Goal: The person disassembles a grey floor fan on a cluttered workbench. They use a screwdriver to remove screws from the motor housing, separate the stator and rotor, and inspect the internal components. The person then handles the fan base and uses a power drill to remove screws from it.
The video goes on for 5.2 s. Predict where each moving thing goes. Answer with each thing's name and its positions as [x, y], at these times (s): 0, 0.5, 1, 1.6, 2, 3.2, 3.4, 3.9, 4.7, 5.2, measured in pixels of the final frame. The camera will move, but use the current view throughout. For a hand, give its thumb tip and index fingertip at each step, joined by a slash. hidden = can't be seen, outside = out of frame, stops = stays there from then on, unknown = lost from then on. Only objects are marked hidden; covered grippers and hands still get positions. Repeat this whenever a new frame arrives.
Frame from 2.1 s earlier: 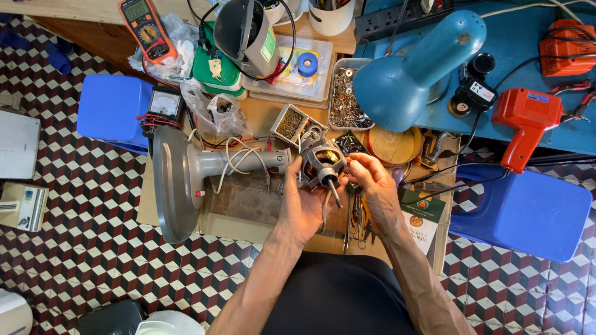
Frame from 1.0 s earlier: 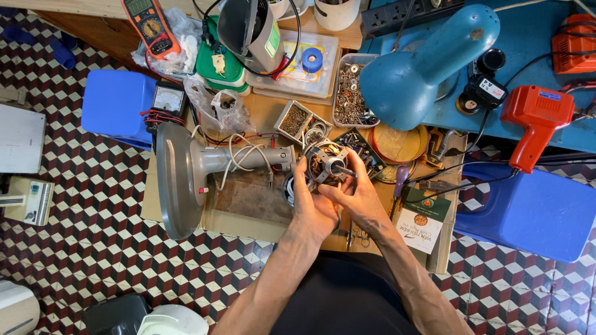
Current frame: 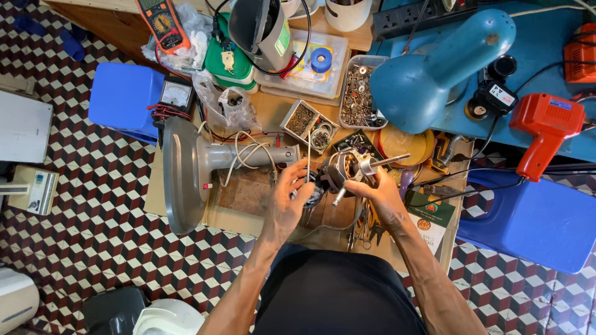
motor stator with copper windings and cord: [343, 169] [339, 192] [307, 183] [291, 183] [254, 168] [299, 183] [308, 186] [314, 192] [317, 191] [318, 184]
metal front motor housing with pivot rod: [361, 167] [345, 180] [308, 170] [292, 165] [239, 164] [282, 177] [291, 179] [300, 181] stops
rear motor housing with black gearbox: [328, 174] [328, 210] [306, 205] [294, 203] [264, 190] [319, 194] [328, 199] [331, 206] [333, 206] [333, 200]
silver rotor with long steel shaft: [378, 164] [360, 168] [311, 148] [291, 146] hidden [259, 169] [271, 165] [286, 161] stops
thin flat black hand tool: hidden hidden hidden [398, 216] [398, 216] [411, 221] [409, 195] [376, 164] [364, 164] [370, 189]
left hand: [311, 185]/[305, 160] [336, 203]/[337, 167] [306, 188]/[305, 174] [266, 176]/[295, 171] [223, 171]/[270, 158] [292, 190]/[294, 177] [308, 196]/[301, 173] [317, 199]/[304, 171] [320, 196]/[309, 174] [318, 187]/[320, 178]
right hand: [349, 183]/[354, 175] [353, 181]/[350, 196] [363, 203]/[359, 186] [449, 224]/[442, 225] [387, 231]/[389, 223] [387, 226]/[381, 221] [372, 197]/[375, 187] [349, 179]/[355, 172] [346, 180]/[351, 173] [343, 185]/[347, 179]

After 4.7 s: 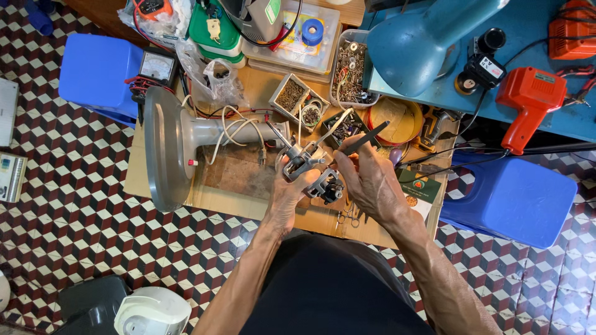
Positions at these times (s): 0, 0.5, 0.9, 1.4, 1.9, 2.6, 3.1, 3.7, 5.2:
motor stator with copper windings and cord: [311, 171] [312, 165] [278, 163] [270, 171] [284, 183] [272, 168] [292, 152] [314, 150] [314, 148]
metal front motor housing with pivot rod: [297, 160] [296, 158] [268, 156] [259, 164] [273, 174] [253, 160] hidden hidden hidden
rear motor housing with black gearbox: [327, 185] [327, 180] [293, 169] [278, 178] [303, 196] [374, 163] [366, 140] [358, 126] [358, 126]
silver rotor with long steel shaft: [282, 139] [280, 144] hidden hidden hidden [276, 169] [294, 152] [316, 150] [318, 148]
thin flat black hand tool: [359, 143] [364, 167] [406, 155] [359, 188] [366, 188] [366, 188] [366, 188] hidden hidden
left hand: [315, 175]/[303, 155] [312, 167]/[313, 160] [264, 159]/[286, 151] [252, 168]/[273, 158] [271, 183]/[287, 175] [251, 165]/[279, 158] [269, 145]/[305, 143] [294, 141]/[329, 146] [295, 139]/[319, 139]
right hand: [342, 157]/[346, 151] [339, 162]/[343, 157] [394, 161]/[382, 157] [362, 198]/[363, 192] [293, 213]/[304, 172] [371, 162]/[384, 153] [363, 145]/[380, 128] [339, 161]/[350, 144] [326, 154]/[332, 151]

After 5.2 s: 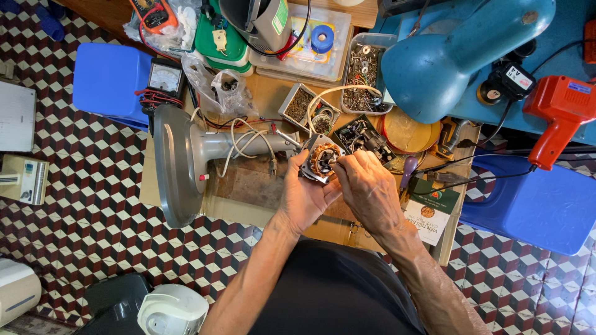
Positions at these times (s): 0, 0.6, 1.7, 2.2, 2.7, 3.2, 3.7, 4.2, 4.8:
silver rotor with long steel shaft: [327, 161] [333, 160] [341, 163] [343, 167] [346, 169] [346, 171] [351, 171] [350, 173] [353, 182]
left hand: [302, 152]/[328, 150] [309, 148]/[325, 147] [320, 159]/[327, 156] [317, 156]/[324, 150] [318, 155]/[324, 149] [319, 156]/[324, 149] [321, 157]/[326, 150] [323, 158]/[326, 151] [325, 164]/[328, 159]
right hand: [335, 168]/[342, 165] [349, 172]/[351, 164] [337, 179]/[348, 157] [337, 183]/[353, 156] [339, 184]/[353, 160] [341, 186]/[355, 162] [348, 182]/[357, 165] [340, 187]/[357, 162] [344, 196]/[358, 175]

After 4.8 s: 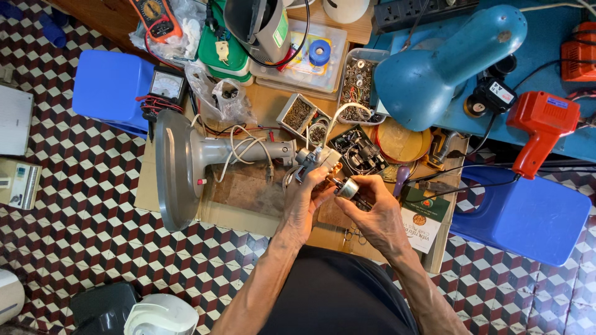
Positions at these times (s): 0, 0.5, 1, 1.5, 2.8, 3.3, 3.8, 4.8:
motor stator with copper windings and cord: [325, 165] [295, 152] [321, 180] [326, 175] [330, 167] [323, 164] [268, 177] [275, 192]
metal front motor housing with pivot rod: [308, 162] [278, 145] [308, 171] [315, 165] [324, 155] [315, 154] [255, 164] [261, 181]
silver rotor with long steel shaft: [348, 189] [394, 211] [350, 168] [353, 167] [358, 161] [366, 168] [379, 177] [391, 172]
left hand: [321, 171]/[324, 167] [286, 156]/[297, 152] [315, 188]/[317, 173] [323, 181]/[324, 167] [332, 172]/[323, 157] [324, 168]/[323, 163] [259, 176]/[271, 173] [264, 187]/[279, 184]
right hand: [339, 203]/[353, 183] [392, 208]/[392, 199] [358, 164]/[352, 161] [368, 163]/[357, 160] [372, 159]/[362, 153] [374, 168]/[366, 161] [376, 182]/[390, 166] [387, 174]/[402, 169]

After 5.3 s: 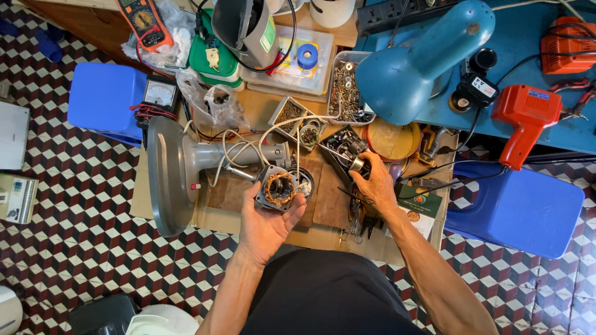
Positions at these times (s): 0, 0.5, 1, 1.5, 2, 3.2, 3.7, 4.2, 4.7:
motor stator with copper windings and cord: [277, 188] [280, 184] [315, 181] [334, 186] [339, 188] [410, 263] [446, 289] [328, 209] hidden
metal front motor housing with pivot rod: [262, 179] [280, 179] [299, 179] [313, 185] [319, 186] [235, 144] [67, 118] [230, 200] [252, 190]
silver rotor with long steel shaft: [358, 165] [355, 167] [345, 165] stops
left hand: [256, 182]/[285, 181] [258, 179]/[301, 179] [313, 191]/[315, 179] [330, 207]/[317, 164] [329, 204]/[323, 169] [199, 141]/[239, 130] [6, 128]/[69, 107] [194, 184]/[241, 190] [218, 175]/[259, 178]
right hand: [352, 172]/[364, 154] [349, 175]/[363, 154] [307, 208]/[322, 153] [321, 216]/[336, 161] [328, 213]/[340, 167] [444, 250]/[396, 221] [485, 300]/[455, 261] [317, 216]/[347, 192] [298, 209]/[309, 185]

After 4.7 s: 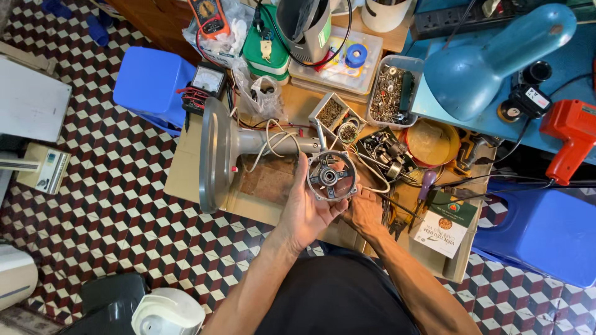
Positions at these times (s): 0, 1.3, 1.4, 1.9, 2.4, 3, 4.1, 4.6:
metal front motor housing with pivot rod: [330, 176] [384, 144] [393, 134] [386, 135] [383, 135] [393, 150] [438, 157] [431, 146]
left hand: [299, 157]/[337, 166] [384, 111]/[385, 154] [376, 109]/[383, 136] [372, 114]/[366, 142] [371, 114]/[361, 146] [383, 131]/[376, 154] [314, 163]/[314, 162] [290, 191]/[290, 174]
right hand: [341, 207]/[353, 185] [420, 161]/[411, 161] [421, 164]/[415, 161] [403, 171]/[397, 171] [398, 171]/[391, 172] [396, 183]/[395, 180] [434, 168]/[445, 166] [396, 231]/[412, 219]

